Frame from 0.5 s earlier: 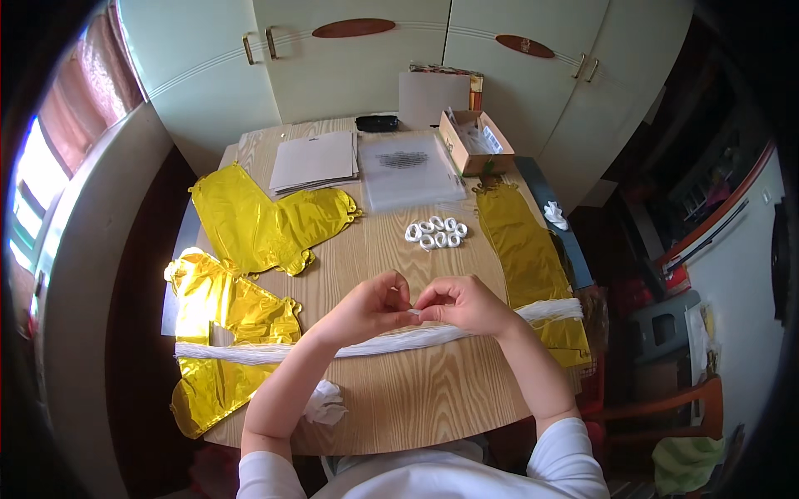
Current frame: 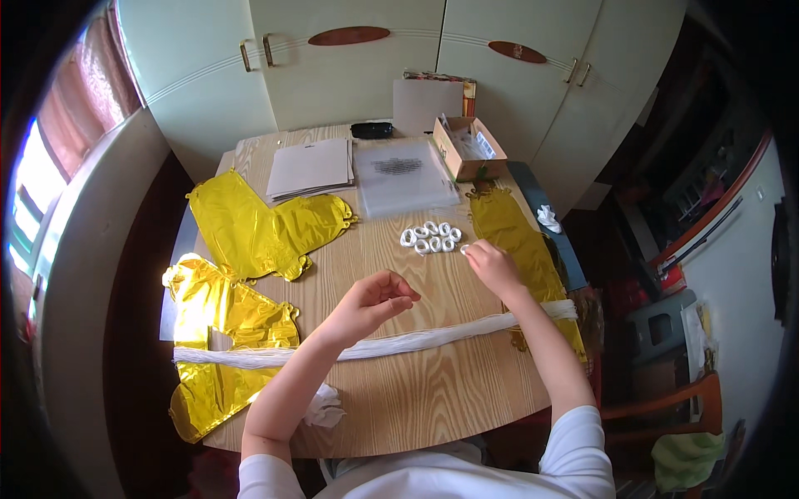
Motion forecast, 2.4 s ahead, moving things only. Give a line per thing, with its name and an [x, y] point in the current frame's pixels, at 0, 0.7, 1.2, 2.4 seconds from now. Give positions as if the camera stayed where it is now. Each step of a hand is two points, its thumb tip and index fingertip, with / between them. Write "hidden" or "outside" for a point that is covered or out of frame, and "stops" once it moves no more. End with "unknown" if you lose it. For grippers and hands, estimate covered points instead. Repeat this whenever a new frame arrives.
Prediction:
left hand: [409, 300]/[408, 295] [401, 292]/[403, 293] [394, 289]/[391, 279] [434, 259]/[428, 217]
right hand: [469, 254]/[470, 252] [459, 248]/[458, 245] [438, 249]/[442, 214] [438, 251]/[440, 222]

